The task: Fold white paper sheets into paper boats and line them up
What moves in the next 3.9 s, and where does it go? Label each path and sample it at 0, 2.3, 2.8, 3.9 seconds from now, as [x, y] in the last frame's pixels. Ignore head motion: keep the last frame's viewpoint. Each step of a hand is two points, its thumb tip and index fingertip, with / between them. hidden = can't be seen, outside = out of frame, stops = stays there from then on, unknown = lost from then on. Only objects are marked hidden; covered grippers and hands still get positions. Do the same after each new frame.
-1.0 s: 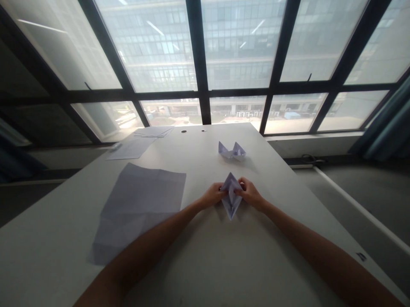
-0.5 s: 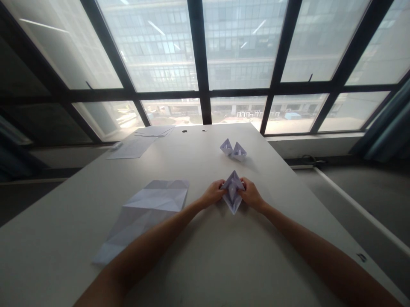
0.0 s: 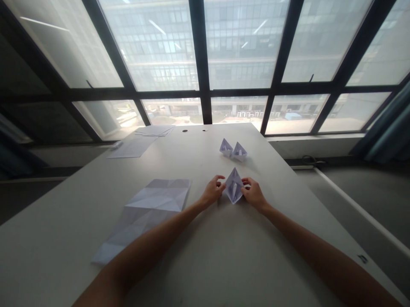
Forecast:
white paper boat: [234, 187] hidden [256, 151] [256, 151]
creased white paper sheet: [146, 216] [146, 216] [146, 216] [232, 207]
left hand: [226, 184]/[226, 179] [219, 158]/[219, 160] [211, 160]/[215, 157] [237, 204]/[238, 185]

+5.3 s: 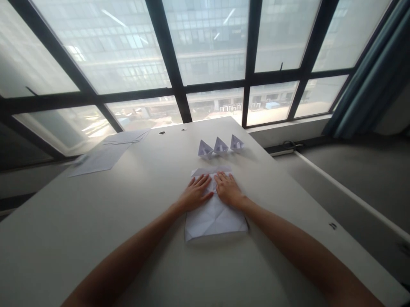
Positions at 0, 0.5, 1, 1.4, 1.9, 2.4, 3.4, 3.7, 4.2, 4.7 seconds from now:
creased white paper sheet: [215, 206] [215, 205] [221, 208] [220, 208] [218, 197] [216, 190] [217, 194] [217, 197] [216, 197] [220, 196]
left hand: [213, 193]/[212, 178] [214, 198]/[215, 180] [214, 207]/[215, 184] [215, 205]/[214, 183] [210, 192]/[213, 188] [202, 186]/[206, 185] [204, 186]/[206, 173] [220, 200]/[219, 184] [219, 197]/[220, 183] [219, 200]/[215, 181]
right hand: [218, 186]/[214, 176] [217, 187]/[217, 176] [224, 192]/[224, 179] [222, 202]/[221, 184] [229, 190]/[222, 188] [229, 184]/[226, 185] [233, 180]/[233, 168] [230, 187]/[228, 171] [220, 195]/[219, 182] [227, 187]/[229, 175]

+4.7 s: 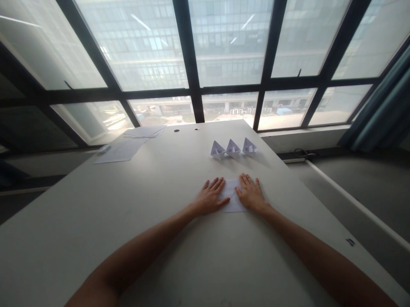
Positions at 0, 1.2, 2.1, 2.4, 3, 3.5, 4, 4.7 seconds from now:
right hand: [237, 188]/[239, 176] [248, 175]/[248, 169] [229, 199]/[225, 189] [232, 194]/[228, 182] [231, 203]/[228, 184] [233, 196]/[229, 183] [234, 193]/[233, 181] [234, 193]/[233, 181]

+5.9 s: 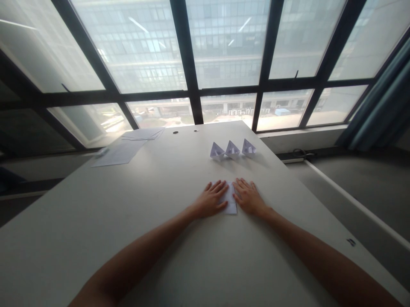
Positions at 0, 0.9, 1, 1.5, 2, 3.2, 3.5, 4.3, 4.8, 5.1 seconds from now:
left hand: [228, 203]/[229, 186] [221, 192]/[221, 180] [220, 191]/[221, 180] [221, 185]/[224, 175] [228, 197]/[229, 180] [225, 196]/[230, 187] [226, 199]/[228, 186] [224, 191]/[223, 178] [228, 201]/[224, 183] [225, 197]/[224, 182]

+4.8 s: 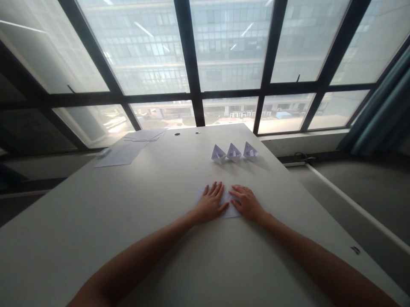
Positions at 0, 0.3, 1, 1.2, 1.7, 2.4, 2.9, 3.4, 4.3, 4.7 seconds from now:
left hand: [229, 204]/[225, 186] [226, 200]/[225, 185] [228, 201]/[223, 184] [226, 201]/[227, 187] [227, 200]/[227, 186] [223, 198]/[226, 186] [221, 195]/[225, 188] [215, 188]/[216, 171] [229, 203]/[234, 195] [227, 202]/[230, 189]
right hand: [233, 200]/[229, 193] [241, 193]/[239, 185] [232, 201]/[227, 192] [232, 201]/[227, 191] [236, 202]/[223, 194] [231, 206]/[221, 199] [232, 204]/[223, 200] [238, 200]/[229, 197] [236, 199]/[229, 195] [235, 197]/[230, 190]

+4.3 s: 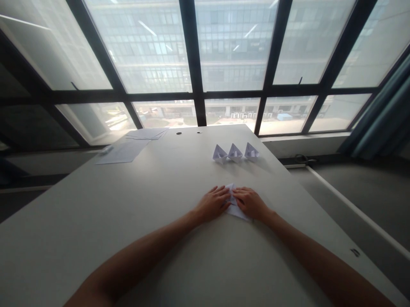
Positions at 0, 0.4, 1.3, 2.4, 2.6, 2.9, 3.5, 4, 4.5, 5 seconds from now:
creased white paper sheet: [231, 202] [226, 201] [227, 200] [224, 202] [227, 203] [232, 202] [233, 201] [236, 203] [239, 206] [232, 197]
left hand: [230, 203]/[234, 195] [228, 202]/[231, 189] [227, 202]/[227, 187] [221, 195]/[228, 189] [225, 198]/[229, 191] [228, 201]/[231, 192] [230, 210]/[236, 196] [231, 213]/[240, 198] [232, 218]/[241, 201] [232, 210]/[238, 195]
right hand: [237, 200]/[230, 195] [236, 197]/[231, 190] [237, 196]/[236, 185] [234, 202]/[231, 188] [237, 199]/[233, 188] [238, 196]/[234, 192] [238, 196]/[232, 191] [236, 194]/[232, 190] [238, 189]/[237, 183] [239, 196]/[232, 191]

